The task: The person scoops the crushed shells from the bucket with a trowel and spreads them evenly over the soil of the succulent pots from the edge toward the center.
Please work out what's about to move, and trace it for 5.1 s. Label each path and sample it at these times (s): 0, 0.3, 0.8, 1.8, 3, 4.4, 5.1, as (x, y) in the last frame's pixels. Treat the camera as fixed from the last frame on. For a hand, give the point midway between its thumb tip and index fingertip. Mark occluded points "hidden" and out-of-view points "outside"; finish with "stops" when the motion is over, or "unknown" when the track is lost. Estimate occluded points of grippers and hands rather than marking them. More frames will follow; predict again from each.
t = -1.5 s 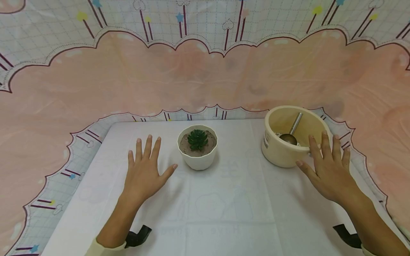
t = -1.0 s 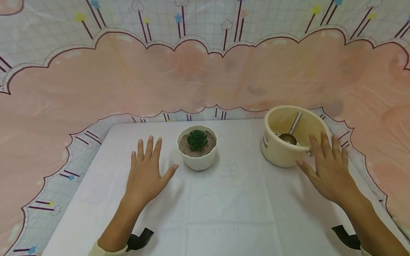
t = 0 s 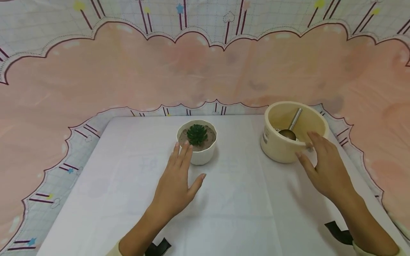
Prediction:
metal trowel: (290, 129) (290, 129) (290, 129) (290, 130) (287, 129) (296, 120) (293, 125)
left hand: (194, 160) (213, 162) (240, 154) (266, 129) (270, 125) stops
right hand: (299, 142) (298, 138) (292, 124) (290, 123) (281, 119) (297, 108) (296, 113)

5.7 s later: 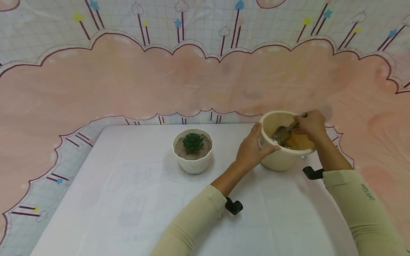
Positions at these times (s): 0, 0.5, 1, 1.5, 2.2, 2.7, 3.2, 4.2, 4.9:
metal trowel: (286, 131) (281, 131) (281, 130) (278, 134) (280, 137) (279, 137) (280, 137) (282, 136) (284, 131)
right hand: (289, 119) (284, 120) (281, 120) (278, 123) (278, 128) (277, 128) (277, 128) (283, 125) (289, 120)

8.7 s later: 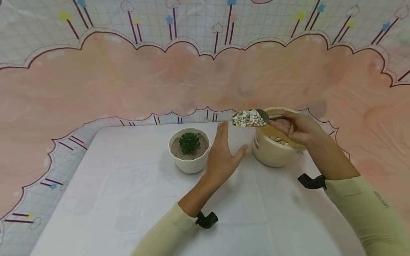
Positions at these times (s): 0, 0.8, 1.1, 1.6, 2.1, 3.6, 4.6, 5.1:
metal trowel: (260, 118) (234, 128) (232, 129) (228, 135) (227, 141) (226, 134) stops
left hand: (232, 132) (191, 142) (183, 145) unknown
right hand: (275, 112) (247, 120) (246, 122) (244, 127) (241, 132) (242, 125) stops

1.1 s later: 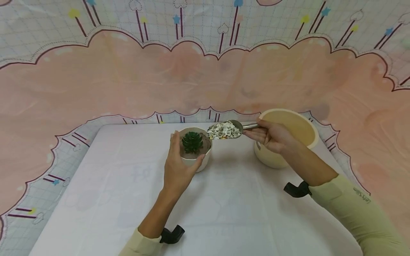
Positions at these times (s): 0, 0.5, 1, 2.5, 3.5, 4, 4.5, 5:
metal trowel: (234, 129) (231, 135) (229, 140) (229, 133) (228, 132) stops
right hand: (249, 122) (246, 127) (244, 132) (244, 125) (244, 123) stops

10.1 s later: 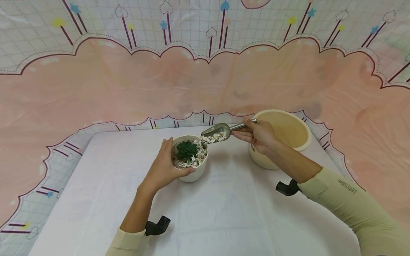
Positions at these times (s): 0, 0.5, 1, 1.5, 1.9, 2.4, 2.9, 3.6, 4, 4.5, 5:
metal trowel: (224, 131) (224, 130) (223, 130) (223, 130) (224, 130) (224, 131) (222, 129) (220, 127) (217, 129) (219, 128) (248, 116)
right hand: (238, 120) (238, 120) (237, 120) (237, 119) (237, 120) (236, 119) (235, 118) (231, 113) (229, 114) (233, 115) (264, 102)

